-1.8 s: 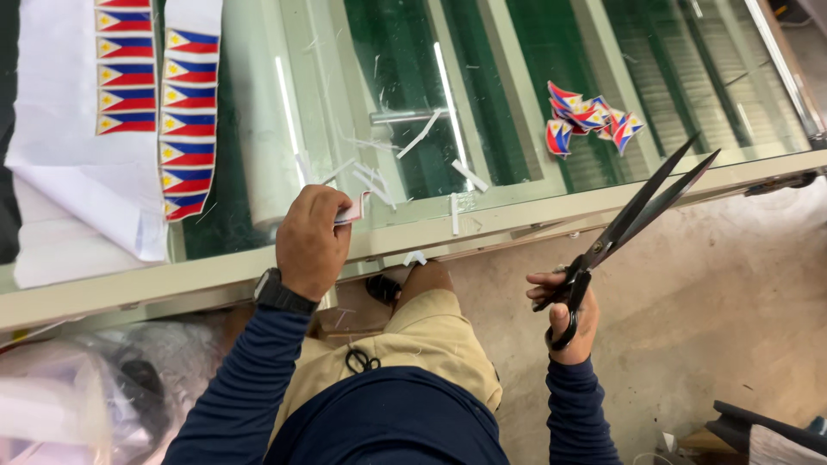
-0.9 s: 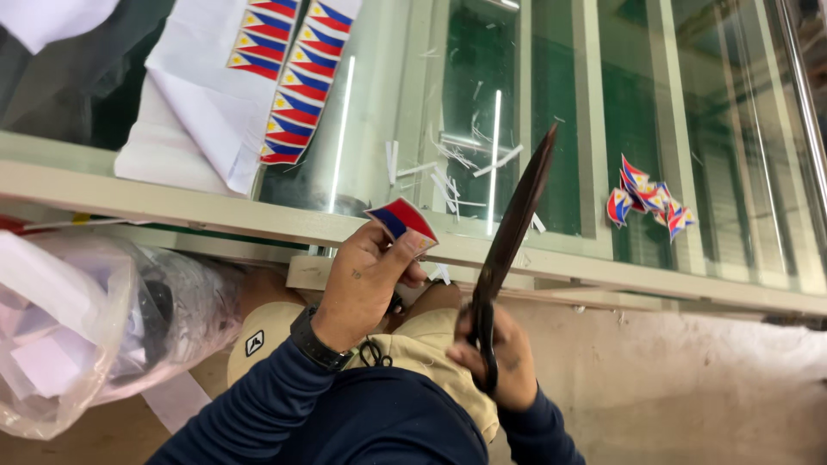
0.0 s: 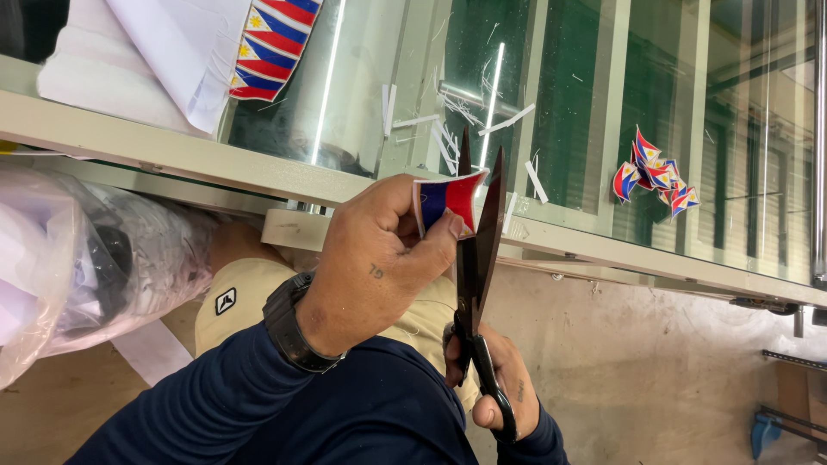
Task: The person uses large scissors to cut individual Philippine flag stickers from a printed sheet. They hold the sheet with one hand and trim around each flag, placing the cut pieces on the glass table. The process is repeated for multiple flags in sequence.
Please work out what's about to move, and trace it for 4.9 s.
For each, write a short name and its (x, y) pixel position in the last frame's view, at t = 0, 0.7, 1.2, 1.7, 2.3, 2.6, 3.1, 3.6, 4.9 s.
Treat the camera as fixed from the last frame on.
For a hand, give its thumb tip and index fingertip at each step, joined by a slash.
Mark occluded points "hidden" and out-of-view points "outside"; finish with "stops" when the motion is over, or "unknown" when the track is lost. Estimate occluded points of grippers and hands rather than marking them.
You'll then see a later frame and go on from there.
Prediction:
large black scissors: (473, 297) (475, 295) (470, 296) (470, 288) (460, 291) (460, 289) (464, 288) (464, 287) (543, 173)
single Philippine flag sticker: (447, 205) (448, 204) (447, 207) (446, 215) (432, 220) (436, 230) (442, 234) (443, 237) (424, 255)
left hand: (458, 222)/(455, 222) (461, 222)/(467, 211) (455, 213)/(447, 225) (453, 221)/(453, 232) (444, 195)/(438, 217) (447, 209)/(435, 231) (454, 215)/(442, 239) (453, 218)/(447, 236) (430, 271)/(424, 259)
right hand: (488, 415)/(455, 356) (481, 409)/(462, 363) (491, 418)/(452, 355) (487, 410)/(456, 356) (481, 415)/(446, 354) (483, 411)/(444, 351) (479, 406)/(453, 360) (468, 405)/(458, 364) (459, 253)/(480, 229)

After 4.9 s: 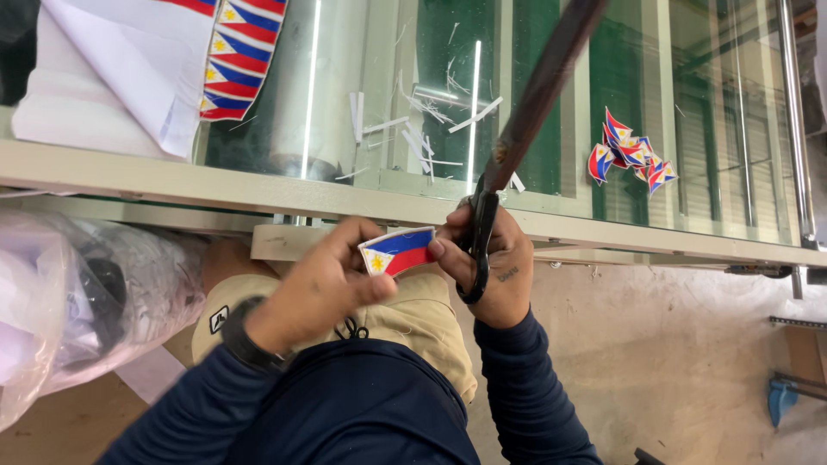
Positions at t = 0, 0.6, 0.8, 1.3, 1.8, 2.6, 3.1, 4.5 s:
large black scissors: (504, 161) (480, 221) (430, 267) (430, 279) stops
single Philippine flag sticker: (398, 252) (380, 249) (377, 233) (382, 216) (386, 217) (390, 217) (388, 217) (374, 180)
left hand: (402, 265)/(399, 255) (401, 246)/(410, 238) (398, 226)/(407, 221) (401, 210)/(398, 200) (402, 213)/(398, 208) (404, 217)/(400, 207) (402, 214)/(400, 201) (381, 189)/(376, 194)
right hand: (433, 247)/(451, 221) (446, 327)/(445, 292) (453, 379)/(413, 329) (447, 388)/(412, 340) (447, 386)/(414, 342) (444, 387)/(414, 341) (439, 382)/(423, 347) (455, 387)/(424, 338)

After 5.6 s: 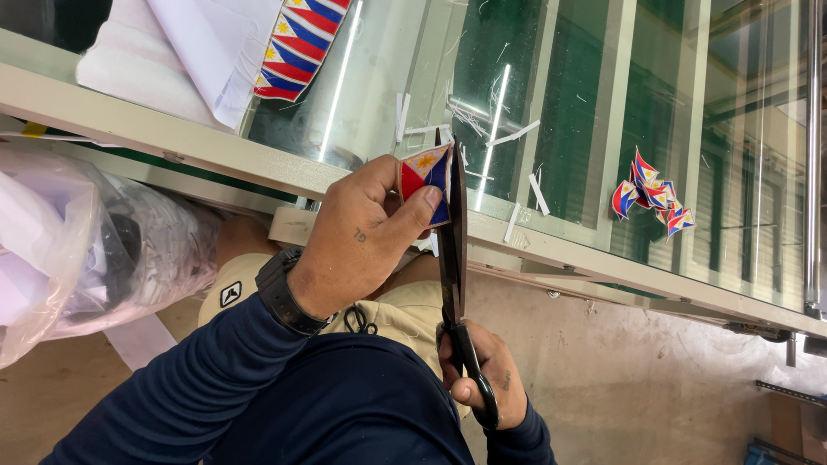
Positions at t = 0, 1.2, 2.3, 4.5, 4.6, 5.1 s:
large black scissors: (454, 284) (452, 280) (452, 279) (710, 257) (677, 293) (603, 232)
single Philippine flag sticker: (426, 185) (431, 206) (431, 217) hidden hidden hidden
left hand: (434, 193)/(434, 191) (436, 201)/(418, 214) (436, 193)/(443, 204) (334, 184)/(329, 178) (298, 170)/(290, 161) (223, 62)/outside
right hand: (460, 389)/(448, 357) (469, 395)/(435, 348) (461, 388)/(445, 353) (637, 253)/(643, 268) (606, 276)/(607, 300) (585, 205)/(586, 212)

